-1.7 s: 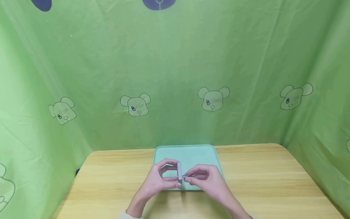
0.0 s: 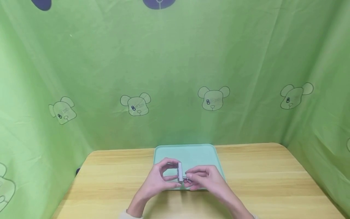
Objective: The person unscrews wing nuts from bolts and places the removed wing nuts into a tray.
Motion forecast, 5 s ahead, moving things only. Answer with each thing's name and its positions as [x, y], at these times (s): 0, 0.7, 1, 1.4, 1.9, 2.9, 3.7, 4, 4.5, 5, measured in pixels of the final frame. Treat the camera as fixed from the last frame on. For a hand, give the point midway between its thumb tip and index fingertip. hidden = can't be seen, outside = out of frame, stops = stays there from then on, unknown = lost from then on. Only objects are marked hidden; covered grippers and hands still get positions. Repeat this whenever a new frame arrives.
metal wing nut: [188, 179] [188, 175] [187, 174] [185, 172] [187, 173] [189, 177] [185, 172] [185, 172] [187, 174] [188, 176]

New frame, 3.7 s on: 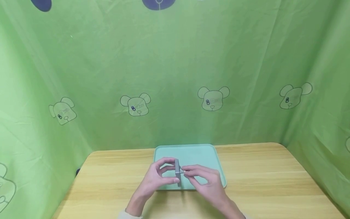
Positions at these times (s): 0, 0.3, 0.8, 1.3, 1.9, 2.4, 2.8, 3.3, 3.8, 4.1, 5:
metal wing nut: [185, 172] [185, 172] [187, 174] [188, 176] [185, 173] [185, 174] [188, 176] [189, 179] [187, 175] stops

